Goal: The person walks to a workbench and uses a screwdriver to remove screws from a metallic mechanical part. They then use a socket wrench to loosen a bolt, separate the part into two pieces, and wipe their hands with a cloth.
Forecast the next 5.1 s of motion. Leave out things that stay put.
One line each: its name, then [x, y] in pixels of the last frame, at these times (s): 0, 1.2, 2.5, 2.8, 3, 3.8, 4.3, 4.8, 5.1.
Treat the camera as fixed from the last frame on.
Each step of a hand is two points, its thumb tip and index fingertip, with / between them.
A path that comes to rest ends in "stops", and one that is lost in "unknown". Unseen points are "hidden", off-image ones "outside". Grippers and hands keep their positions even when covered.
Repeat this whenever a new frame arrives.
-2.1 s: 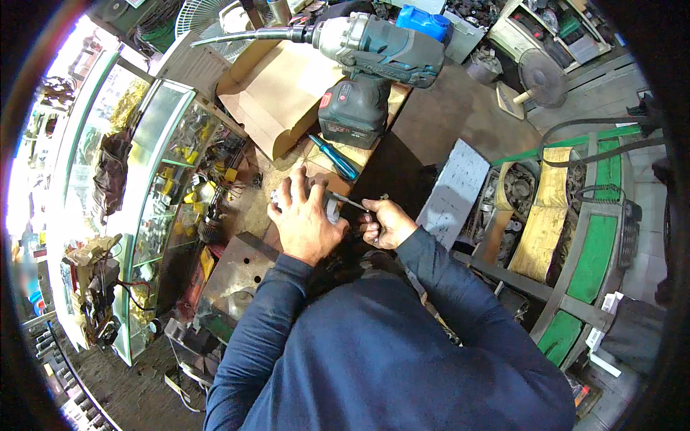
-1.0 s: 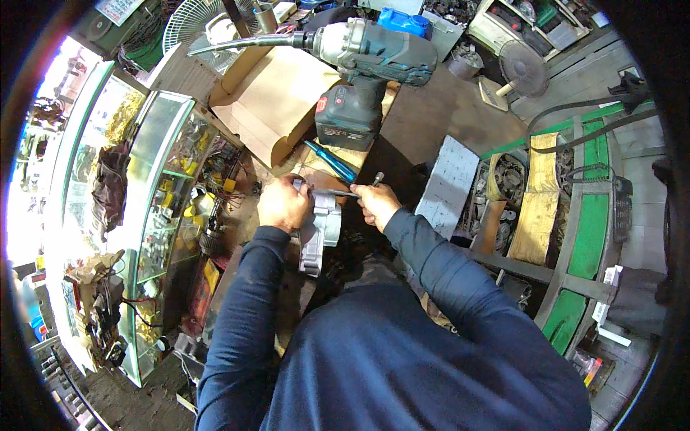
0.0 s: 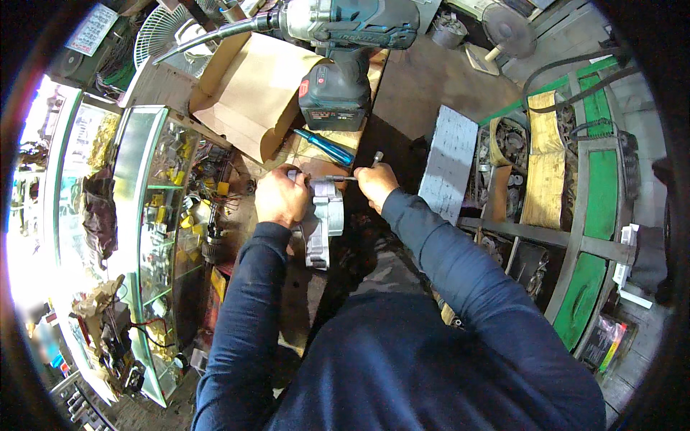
Y-shaped socket wrench: [358, 178] [371, 186] [371, 190] [369, 185] [368, 183] [377, 166] [369, 170] [372, 180] [375, 177]
silver metal gear housing: [319, 219] [308, 223] [293, 204] [291, 205] [291, 203] stops
left hand: [304, 174]/[293, 172] [302, 181]/[294, 180] [350, 183]/[344, 181] [343, 177]/[340, 178] [344, 176]/[340, 176] [347, 174]/[345, 171] stops
right hand: [358, 170]/[361, 180] [360, 191]/[352, 191] [363, 194]/[357, 177] [379, 178]/[372, 180] [372, 191]/[363, 189] [376, 166]/[371, 161] [375, 208]/[371, 195] [364, 172]/[363, 185] [377, 179]/[361, 168]

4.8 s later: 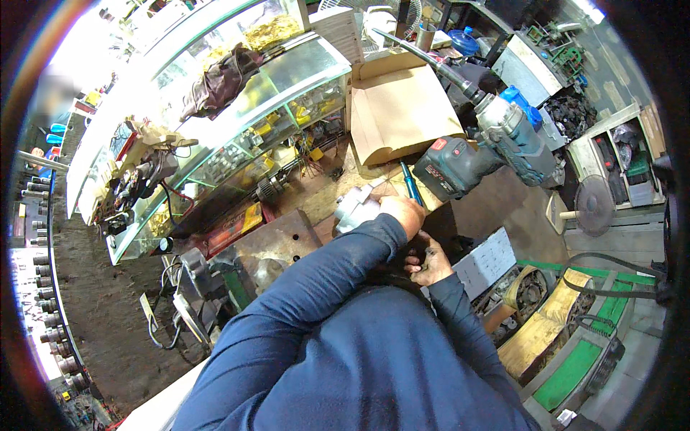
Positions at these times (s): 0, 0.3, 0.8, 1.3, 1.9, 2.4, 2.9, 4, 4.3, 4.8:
Y-shaped socket wrench: [420, 241] [423, 241] [428, 234] [439, 244] [430, 240] [424, 239] [428, 232] [413, 232] [423, 234] [431, 234]
silver metal gear housing: [355, 209] [355, 209] [358, 208] [361, 209] [360, 207] [359, 209] [358, 206] [348, 207] [350, 197] [358, 195]
left hand: [409, 220]/[408, 216] [411, 220]/[408, 216] [411, 218]/[411, 214] [412, 216]/[413, 212] [413, 217]/[413, 213] [412, 217]/[411, 214] [411, 218]/[410, 215] [403, 227]/[397, 215] [397, 226]/[393, 209] [403, 218]/[404, 209]
right hand: [419, 231]/[412, 240] [423, 243]/[419, 227] [414, 257]/[415, 248] [450, 246]/[445, 236] [434, 233]/[425, 238] [421, 268]/[423, 251] [422, 233]/[419, 240] [407, 236]/[403, 231] [415, 240]/[413, 237] [424, 235]/[422, 234]

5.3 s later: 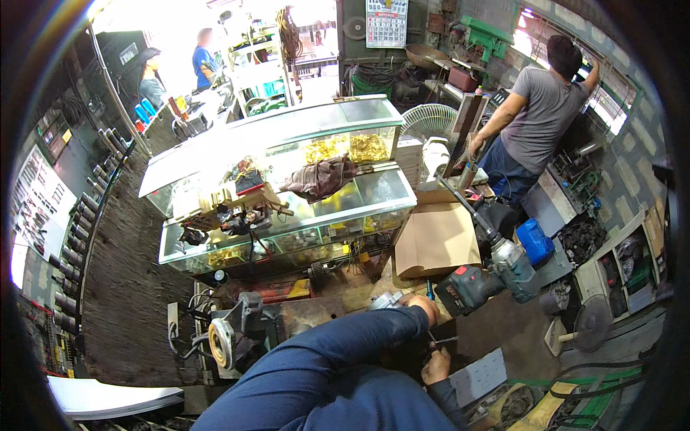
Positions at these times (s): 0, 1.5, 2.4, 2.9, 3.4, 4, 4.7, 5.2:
Y-shaped socket wrench: [436, 343] [425, 341] [435, 339] [425, 340] stops
left hand: [423, 324]/[426, 317] [415, 327]/[419, 319] [418, 331]/[420, 327] [412, 329]/[411, 324] [411, 329]/[410, 324] [411, 332]/[410, 321] [411, 328]/[410, 322] [417, 327]/[414, 323]
right hand: [431, 346]/[431, 341] [429, 332]/[422, 333] [432, 342]/[440, 335] [428, 343]/[431, 339] [434, 343]/[429, 338] [434, 347]/[431, 339] [420, 345]/[418, 335] [426, 343]/[421, 338]

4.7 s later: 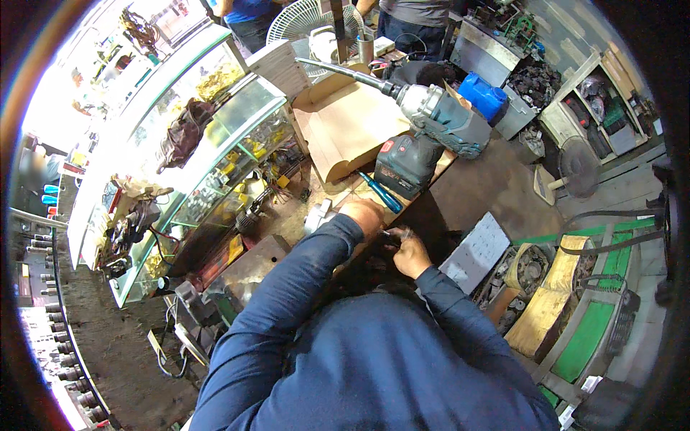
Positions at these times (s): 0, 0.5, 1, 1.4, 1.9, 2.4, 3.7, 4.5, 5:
Y-shaped socket wrench: [391, 236] [394, 235] [393, 233] [392, 231] [408, 245] [405, 239] [427, 216] [263, 220] [244, 233]
silver metal gear housing: [318, 218] [324, 219] [323, 221] [320, 218] [320, 216] [324, 222] [320, 228] [312, 260] [312, 252]
left hand: [373, 230]/[370, 224] [379, 227]/[375, 223] [377, 225]/[373, 221] [378, 231]/[370, 223] [377, 224]/[370, 216] [374, 227]/[369, 218] [369, 228]/[366, 221] [295, 308]/[280, 298] [301, 312]/[290, 293]
right hand: [392, 245]/[384, 235] [396, 240]/[388, 237] [403, 229]/[403, 226] [392, 237]/[384, 225] [410, 250]/[408, 239] [403, 244]/[401, 233] [426, 224]/[421, 219] [280, 216]/[273, 211] [305, 203]/[306, 200]

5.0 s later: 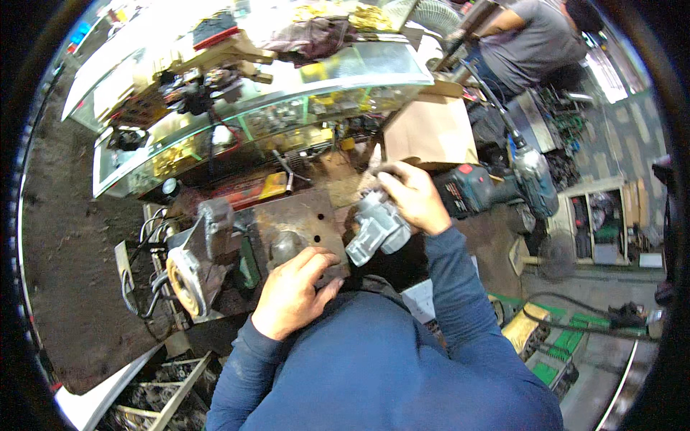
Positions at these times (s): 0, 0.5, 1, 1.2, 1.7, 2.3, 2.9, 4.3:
silver metal gear housing: [374, 227] [381, 216] [385, 213] [392, 213] stops
left hand: [338, 284]/[336, 260] [378, 270]/[385, 209] [386, 250]/[389, 184] stops
right hand: [379, 177]/[373, 174] [411, 210]/[399, 220] [402, 211]/[388, 213] [397, 216]/[392, 224] [394, 214]/[392, 225] [398, 219]/[389, 224] [402, 214]/[391, 218] [400, 218]/[391, 224]

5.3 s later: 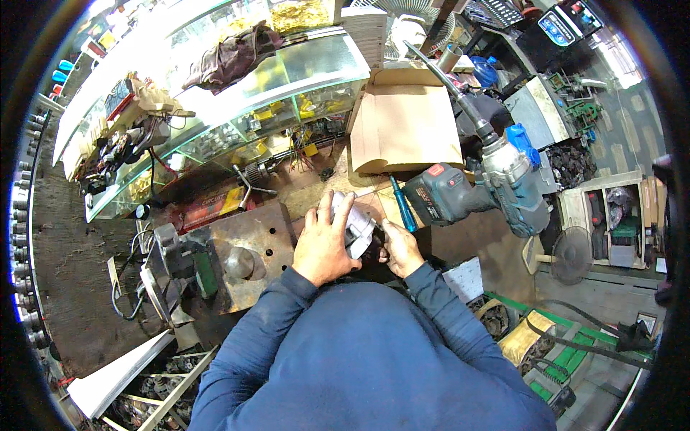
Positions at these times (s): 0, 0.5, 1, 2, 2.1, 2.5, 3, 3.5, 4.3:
silver metal gear housing: [354, 223] [353, 223] [348, 224] [334, 207] [330, 203] [309, 194] [316, 198] [316, 212] [318, 214]
round metal cover with bearing: hidden hidden [363, 233] [374, 229] [374, 222] [371, 194] stops
dark steel gear: hidden hidden hidden [358, 211] [352, 206] [328, 192] [346, 200] [345, 167] [336, 168]
left hand: [354, 261]/[349, 194] [353, 261]/[350, 193] [359, 264]/[334, 191] [349, 222]/[315, 193] [340, 214]/[310, 191] [321, 210]/[291, 184] [335, 223]/[300, 190] [321, 233]/[305, 205] [333, 247]/[288, 201]
right hand: [381, 222]/[376, 229] [377, 206]/[379, 213] [362, 221]/[365, 210] [378, 235]/[377, 208] [375, 228]/[374, 202] [361, 209]/[379, 177] [335, 217]/[343, 201] [346, 180]/[354, 167] [369, 232]/[369, 215]

